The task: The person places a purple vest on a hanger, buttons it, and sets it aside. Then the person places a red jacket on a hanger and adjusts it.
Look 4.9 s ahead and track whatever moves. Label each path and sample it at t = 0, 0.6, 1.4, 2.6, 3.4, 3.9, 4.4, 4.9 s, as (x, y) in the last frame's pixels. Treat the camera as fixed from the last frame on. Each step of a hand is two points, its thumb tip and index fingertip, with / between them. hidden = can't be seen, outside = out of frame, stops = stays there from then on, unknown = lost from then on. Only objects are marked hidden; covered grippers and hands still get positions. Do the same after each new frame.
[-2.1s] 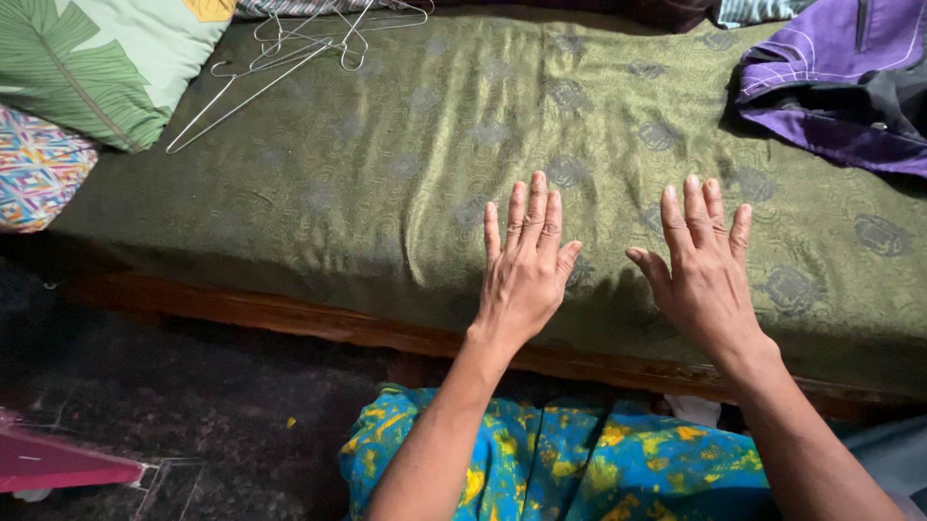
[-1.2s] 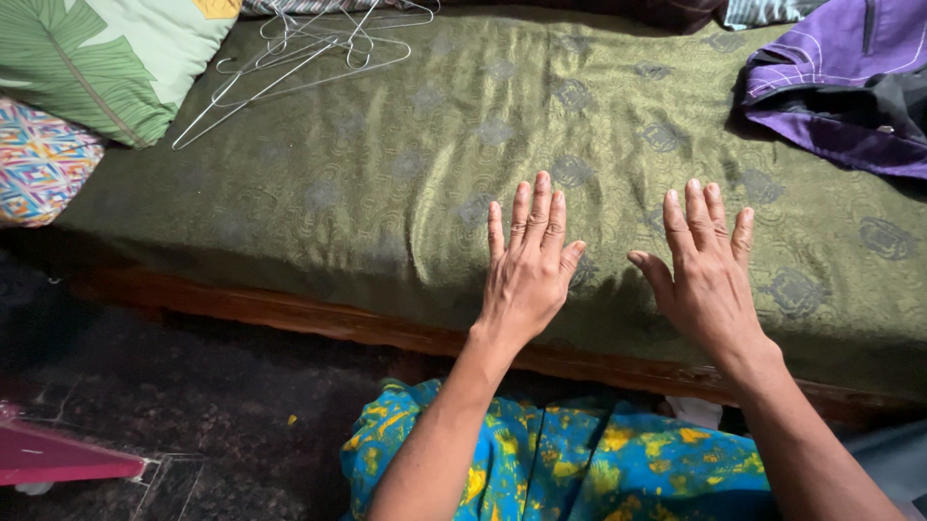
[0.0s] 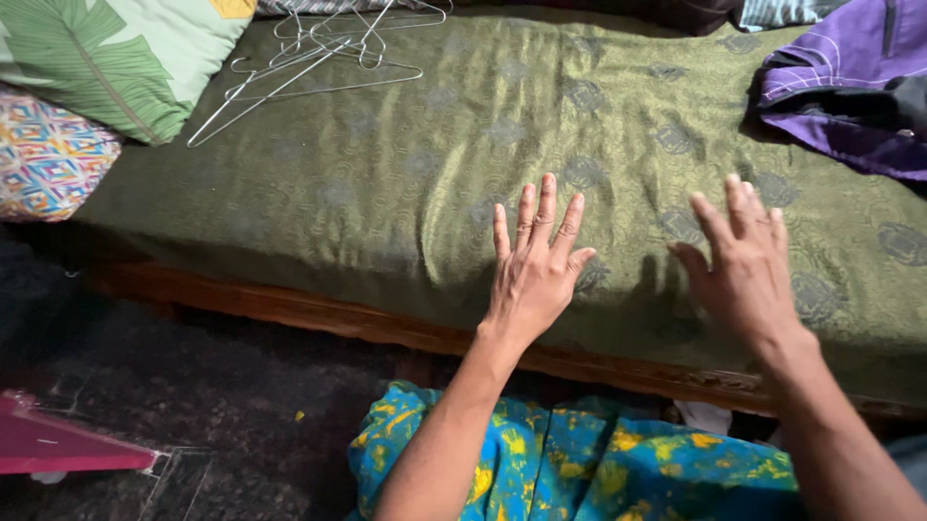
purple striped vest: (856, 87) (818, 73) (806, 153) (594, 279) (716, 325) (662, 165) (569, 208) (591, 233)
left hand: (592, 252)/(578, 194) (588, 251)/(580, 197) (671, 264)/(662, 237) (550, 286)/(595, 257) (536, 259)/(548, 202) outside (543, 178)/(528, 147) (536, 173)/(503, 148)
right hand: (675, 250)/(695, 195) (774, 165)/(800, 156) (627, 241)/(610, 195) (652, 296)/(647, 188) (777, 301)/(785, 268) (831, 85)/(914, 11) (695, 274)/(683, 210) (721, 252)/(709, 243)

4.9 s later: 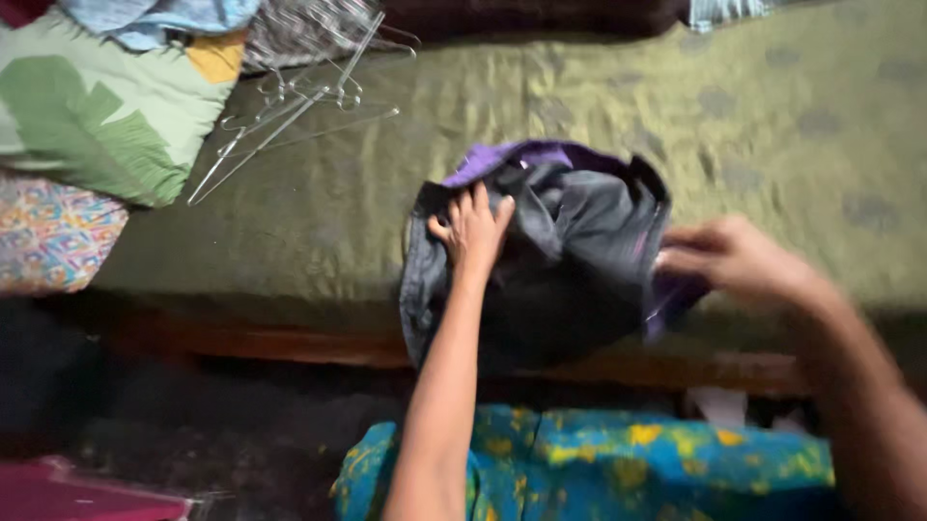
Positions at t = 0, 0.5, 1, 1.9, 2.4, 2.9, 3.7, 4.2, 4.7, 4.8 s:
purple striped vest: (550, 253) (565, 287) (611, 224) (624, 230) (619, 251) (615, 241) (608, 223) stops
wire hanger: (307, 119) (307, 119) (307, 119) (307, 119) (307, 119) (307, 119) (307, 119) (308, 106) (300, 186) (303, 185)
left hand: (505, 203)/(475, 183) (497, 202)/(476, 189) (515, 176)/(491, 164) (557, 166)/(524, 126) (523, 173)/(516, 159) (528, 190)/(519, 127) (405, 143)/(382, 120) (393, 119)/(375, 117) (375, 131)/(373, 137) (378, 117)/(372, 119)
right hand: (666, 261)/(658, 254) (716, 203)/(720, 197) (817, 164)/(811, 118) (644, 233)/(652, 174) (645, 219)/(688, 172) (649, 216)/(692, 163) (634, 224)/(644, 184) (636, 235)/(647, 203) (633, 226)/(645, 194) (634, 224)/(646, 194)

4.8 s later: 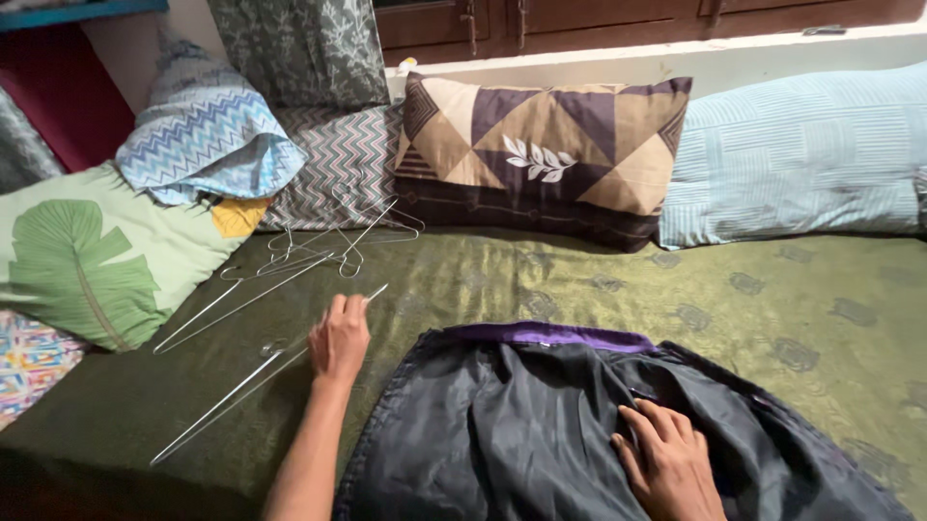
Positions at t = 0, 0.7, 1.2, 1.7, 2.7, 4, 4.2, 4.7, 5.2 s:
purple striped vest: (579, 434) (579, 434) (579, 434) (603, 426) (600, 479) (618, 483) (620, 482) (628, 457) (550, 461)
wire hanger: (272, 369) outside (578, 460) (695, 370) (643, 441) (591, 436) (592, 431) (594, 418) (557, 419)
left hand: (365, 304)/(359, 305) outside (627, 510)/(638, 508) (499, 404)/(497, 394) (464, 372)/(461, 356) (625, 465)/(645, 463) (621, 461)/(644, 456) (621, 460)/(650, 451) (618, 448)/(621, 433)
right hand: (617, 441)/(626, 409) (660, 431)/(622, 441) (613, 499)/(591, 491) (696, 413)/(679, 401) (681, 423)/(658, 404) (700, 401)/(743, 371) (732, 385)/(745, 379) (805, 378)/(795, 379) outside/(627, 484)

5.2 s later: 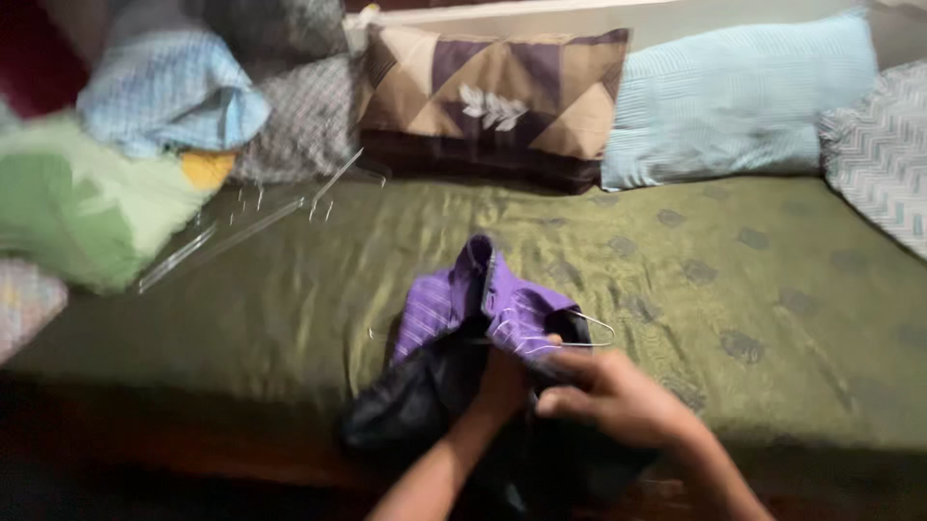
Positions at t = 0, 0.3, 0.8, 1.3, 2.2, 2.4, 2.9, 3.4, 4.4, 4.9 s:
purple striped vest: (485, 362) (485, 378) (486, 377) (481, 376) (506, 401) (508, 394) stops
wire hanger: (490, 326) (478, 328) (491, 332) (478, 340) stops
left hand: (545, 354)/(548, 342) (543, 377)/(550, 356) (535, 383)/(539, 346) (392, 398)/(372, 374) (496, 370)/(492, 353) (502, 367)/(494, 360) (498, 364)/(497, 364) stops
right hand: (546, 409)/(536, 367) (553, 389)/(556, 361) (616, 339)/(616, 330) (476, 408)/(500, 353) (531, 366)/(538, 351) (530, 359)/(529, 358) (516, 357)/(519, 357) (510, 368)/(514, 355) (513, 362)/(507, 365) (500, 373)/(505, 365)

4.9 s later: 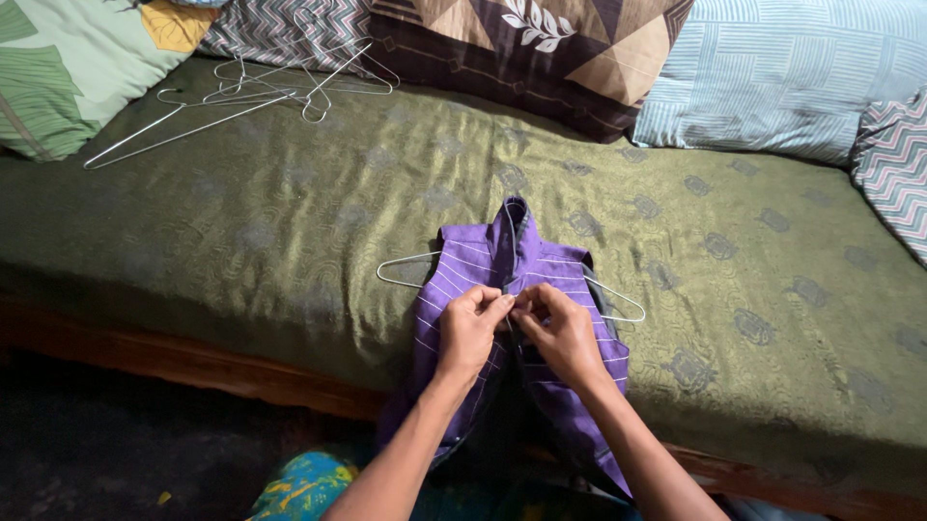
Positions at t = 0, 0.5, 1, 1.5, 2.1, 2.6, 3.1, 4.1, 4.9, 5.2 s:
left hand: (510, 298)/(511, 298) (507, 301)/(498, 297) (503, 304)/(485, 294) (508, 307)/(504, 293) (497, 380)/(501, 358) (510, 389)/(501, 383) (519, 378)/(517, 373) (511, 376)/(512, 365) (507, 366)/(509, 363) (508, 367)/(512, 363)
right hand: (516, 314)/(522, 305) (516, 308)/(522, 298) (518, 304)/(525, 296) (534, 304)/(529, 307) (519, 378)/(531, 362) (563, 386)/(575, 384) (558, 375)/(563, 370) (527, 381)/(536, 361) (536, 374)/(530, 354) (531, 376)/(526, 357)

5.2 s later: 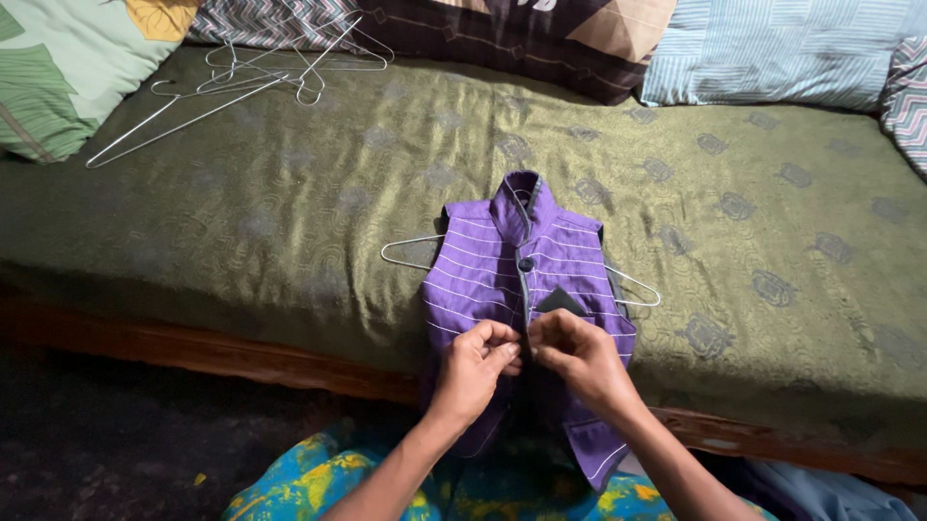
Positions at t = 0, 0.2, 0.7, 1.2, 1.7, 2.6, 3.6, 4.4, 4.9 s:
left hand: (514, 344)/(518, 340) (520, 340)/(520, 342) (510, 332)/(514, 333) (513, 334)/(517, 335) (515, 333)/(516, 334) (522, 332)/(516, 335) (514, 329)/(503, 307) (512, 338)/(501, 308) (494, 367)/(496, 357)
right hand: (537, 352)/(532, 333) (535, 350)/(534, 333) (527, 353)/(535, 348) (532, 348)/(535, 344) (537, 343)/(531, 340) (524, 348)/(535, 339) (533, 334)/(532, 338) (530, 348)/(555, 357) (542, 378)/(552, 369)

